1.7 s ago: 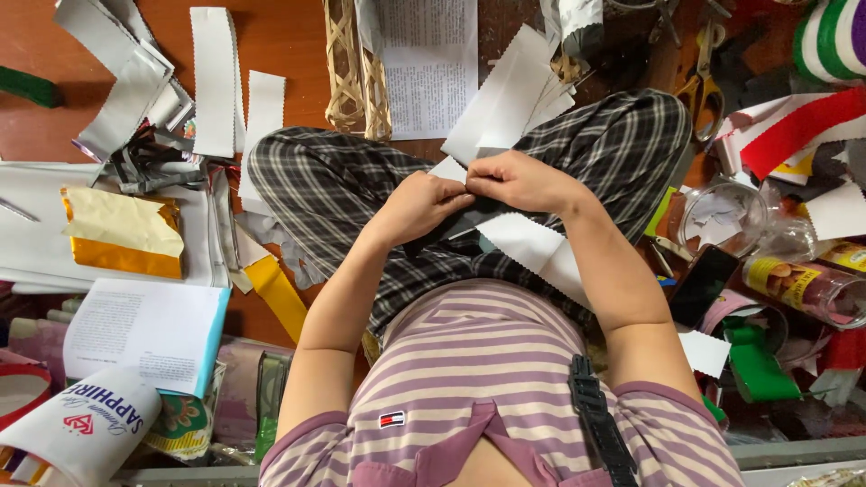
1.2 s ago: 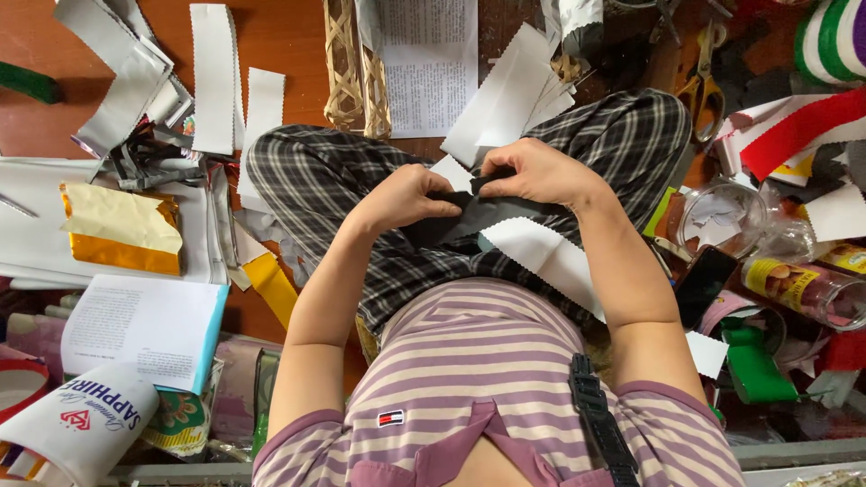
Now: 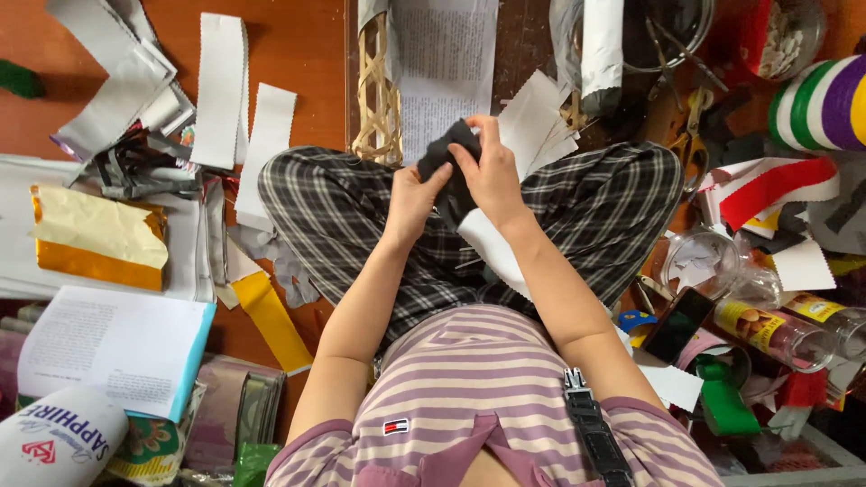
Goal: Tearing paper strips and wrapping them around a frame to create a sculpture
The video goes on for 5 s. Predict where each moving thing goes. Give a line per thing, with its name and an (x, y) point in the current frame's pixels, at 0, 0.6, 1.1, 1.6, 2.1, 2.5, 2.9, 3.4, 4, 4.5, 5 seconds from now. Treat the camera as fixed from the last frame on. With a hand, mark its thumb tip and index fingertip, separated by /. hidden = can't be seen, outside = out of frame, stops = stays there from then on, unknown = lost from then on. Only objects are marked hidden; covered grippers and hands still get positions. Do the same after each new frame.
small black paper piece: (452, 165) (415, 155) (390, 160) (347, 142) (350, 137) (352, 134) (363, 140) (386, 149) (387, 147) (384, 146) (380, 144)
paper-covered bamboo animal frame: (375, 54) (375, 54) (375, 54) (375, 54) (375, 54) (375, 54) (375, 54) (361, 28) (363, 15) (369, 18) (369, 35)
left hand: (453, 163)/(452, 170) (397, 144)/(382, 148) (373, 143)/(372, 134) (339, 141)/(343, 133) (328, 151)/(353, 138) (370, 144)/(360, 133) (373, 119)/(369, 126) (394, 101)/(380, 81) (399, 105)/(387, 91) (407, 118)/(390, 89) (406, 121)/(386, 85)
right hand: (451, 148)/(468, 121) (424, 171)/(430, 129) (408, 187)/(402, 135) (376, 183)/(377, 181) (381, 156)/(383, 150) (379, 135)/(384, 133) (376, 134)/(387, 120) (400, 124)/(388, 120) (391, 146)/(406, 145) (382, 145)/(388, 130) (432, 143)/(419, 135)

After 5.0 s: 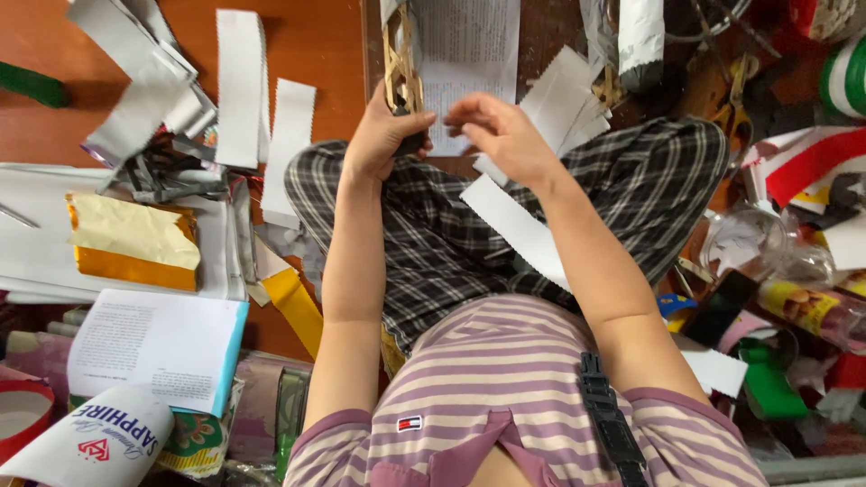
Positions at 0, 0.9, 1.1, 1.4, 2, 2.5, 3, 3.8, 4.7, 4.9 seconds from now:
small black paper piece: (410, 139) (414, 140) (416, 140) (420, 143) (412, 146) (399, 143) (384, 154) (415, 152) stops
long white paper strip: hidden (620, 147) (757, 98) (679, 46) (706, 74) (549, 187) (493, 155) (479, 127) (493, 136) (498, 135)
paper-covered bamboo animal frame: (398, 27) (405, 7) outside outside outside outside outside stops
left hand: (437, 114)/(414, 77) (438, 114)/(420, 81) (443, 117)/(430, 92) (444, 115)/(430, 89) (441, 113)/(423, 78) (375, 74)/(379, 60) (357, 147)/(388, 134) (390, 123)/(393, 131) (379, 120)/(392, 131) (385, 122)/(376, 119)
right hand: (464, 136)/(451, 128) (617, 128)/(618, 116) outside outside outside (414, 151)/(401, 117) (396, 147)/(370, 119) (419, 143)/(424, 147) (441, 120)/(437, 151) (438, 120)/(437, 152)

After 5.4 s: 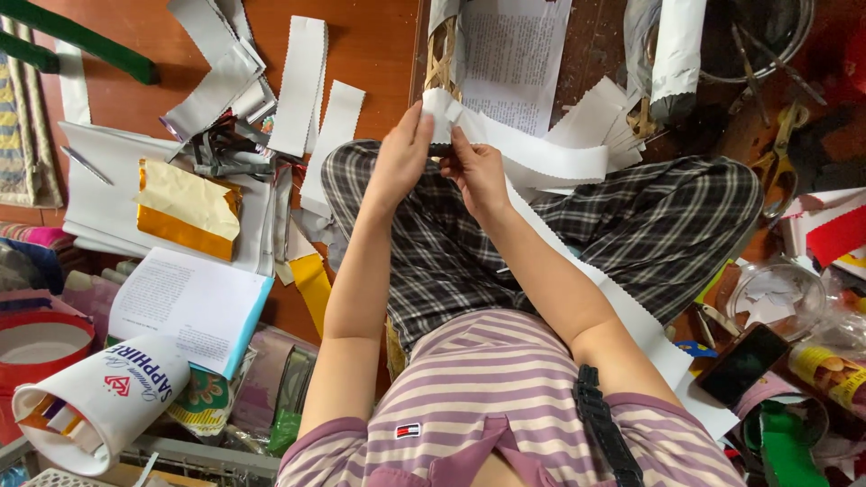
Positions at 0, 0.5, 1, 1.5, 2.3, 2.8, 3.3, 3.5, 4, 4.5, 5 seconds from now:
long white paper strip: (514, 149) (515, 149) (517, 129) (423, 109) (477, 20) (476, 54) (514, 82) (495, 83) outside (520, 67) (512, 47)
paper-covered bamboo animal frame: (444, 27) (441, 22) (445, 14) (443, 7) outside outside outside outside outside outside outside
left hand: (429, 117)/(423, 103) (451, 123)/(434, 101) (430, 100)/(438, 95) (410, 110)/(390, 73) (470, 55)/(430, 15) (450, 99)/(427, 93) (448, 96)/(424, 66) (429, 61)/(407, 35) outside (448, 69)/(419, 52) (446, 74)/(407, 36)
right hand: (454, 126)/(447, 153) (455, 126)/(462, 162) (429, 70)/(436, 96) (415, 84)/(413, 79) (438, 83)/(452, 91) (528, 87)/(528, 92) (423, 57)/(428, 73) (413, 43)/(404, 62) (400, 70)/(442, 6) (444, 61)/(445, 76) (494, 65)/(480, 99)

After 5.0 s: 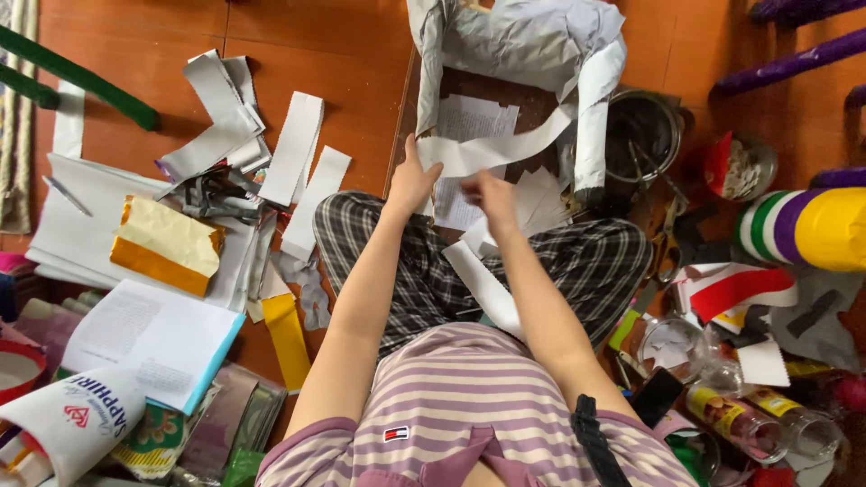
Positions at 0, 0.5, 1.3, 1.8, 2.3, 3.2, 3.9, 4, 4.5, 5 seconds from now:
long white paper strip: (490, 152) (391, 143) (489, 113) (413, 116) (408, 2) (415, 84) (431, 137) (433, 139) (439, 136) (433, 67)
paper-covered bamboo animal frame: (511, 47) (514, 25) (521, 28) (529, 17) (518, 8) (523, 14) (540, 21) (547, 23) (549, 32) (533, 27)
thin glue brush: (659, 173) (659, 173) (659, 173) (659, 173) (659, 173) (659, 173) (659, 173) (659, 173) (631, 161) (478, 114)
left hand: (441, 166)/(412, 135) (447, 164)/(411, 123) (453, 128)/(422, 107) (454, 148)/(424, 95) (433, 48)/outside (459, 124)/(425, 64) (435, 69)/(425, 23) (434, 70)/(437, 31) (450, 61)/(454, 47) (429, 75)/(433, 36)
right hand: (476, 162)/(463, 183) (420, 117)/(411, 137) (448, 132)/(455, 151) (418, 100)/(414, 111) (415, 105)/(437, 75) (421, 53)/(417, 80) (572, 93)/(569, 84) (635, 134)/(633, 129) (642, 194)/(641, 174) (494, 129)/(487, 104)

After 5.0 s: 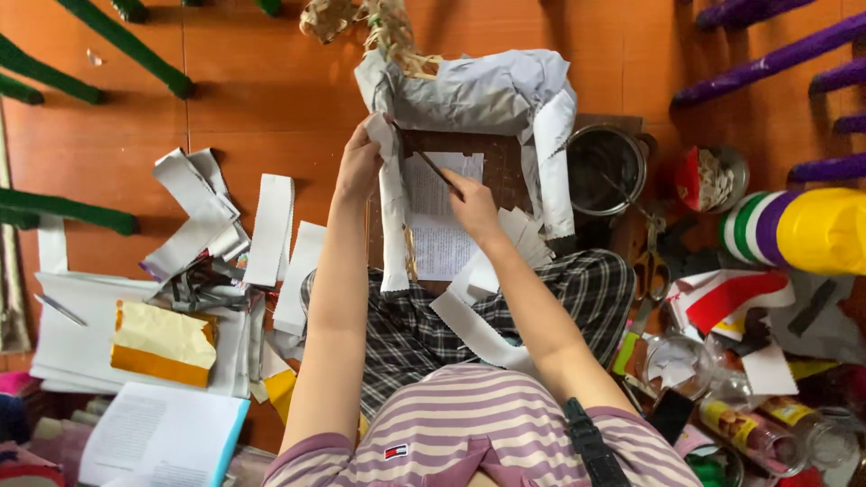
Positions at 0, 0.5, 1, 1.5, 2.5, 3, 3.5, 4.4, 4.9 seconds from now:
long white paper strip: (384, 142) (378, 146) (379, 144) (393, 152) (377, 135) (370, 154) (375, 190) (497, 241) hidden
paper-covered bamboo animal frame: (471, 97) (462, 101) (461, 100) (452, 100) (437, 83) (436, 81) (441, 107) (449, 143) (433, 162)
thin glue brush: (438, 173) (422, 167) (424, 150) (618, 207) hidden hidden hidden hidden (622, 202)
left hand: (383, 149)/(379, 112) (383, 160)/(374, 116) (382, 163)/(374, 116) (378, 119)/(374, 104) (385, 145)/(363, 126) (387, 171)/(343, 133) (322, 228)/(316, 220) (418, 326)/(417, 266) (460, 246)/(441, 222)
right hand: (453, 193)/(441, 171) (440, 194)/(425, 179) (441, 180)/(431, 162) (627, 228)/(626, 217) (402, 144)/(403, 135) (361, 114)/(360, 122) (358, 184)/(374, 168) (503, 240)/(510, 195) (652, 284)/(654, 283)

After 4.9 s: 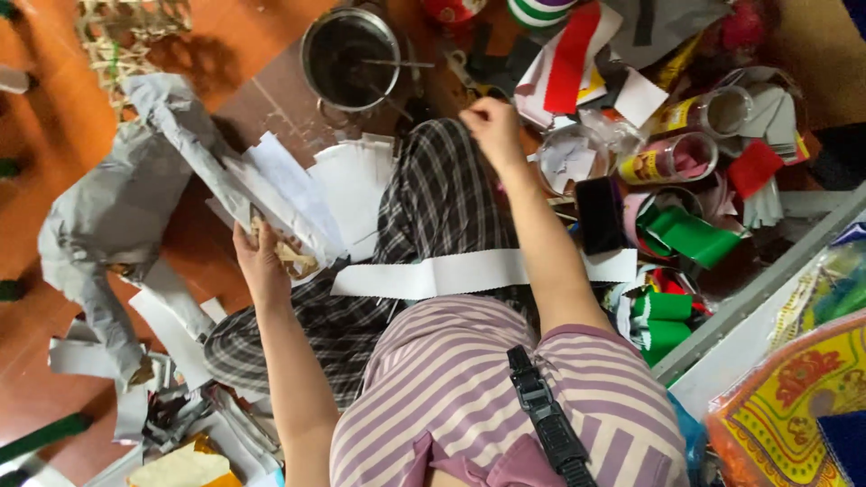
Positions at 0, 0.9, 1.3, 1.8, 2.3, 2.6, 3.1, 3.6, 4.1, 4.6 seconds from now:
black paper sheet: (507, 68) (507, 68) (507, 68) (491, 58) (524, 15) (549, 16) (519, 72) (521, 43) stops
dark grey paper strip: hidden hidden hidden hidden hidden hidden hidden (672, 19) (498, 75) (365, 246)
left hand: (261, 223)/(237, 216) (302, 247)/(299, 247) (314, 254)/(304, 251) (318, 260)/(309, 252) (312, 261)/(317, 259) (310, 259)/(316, 258) (314, 257)/(319, 257) (350, 278)/(348, 292) (355, 281)/(360, 263) (340, 253)/(306, 223)
right hand: (461, 110)/(463, 107) (501, 68)/(517, 56) (518, 73)/(522, 70) (487, 75)/(490, 52) (533, 6)/(539, 7) outside (530, 41)/(544, 18) (710, 29)/(710, 39) (530, 61)/(526, 52) (372, 234)/(358, 216)

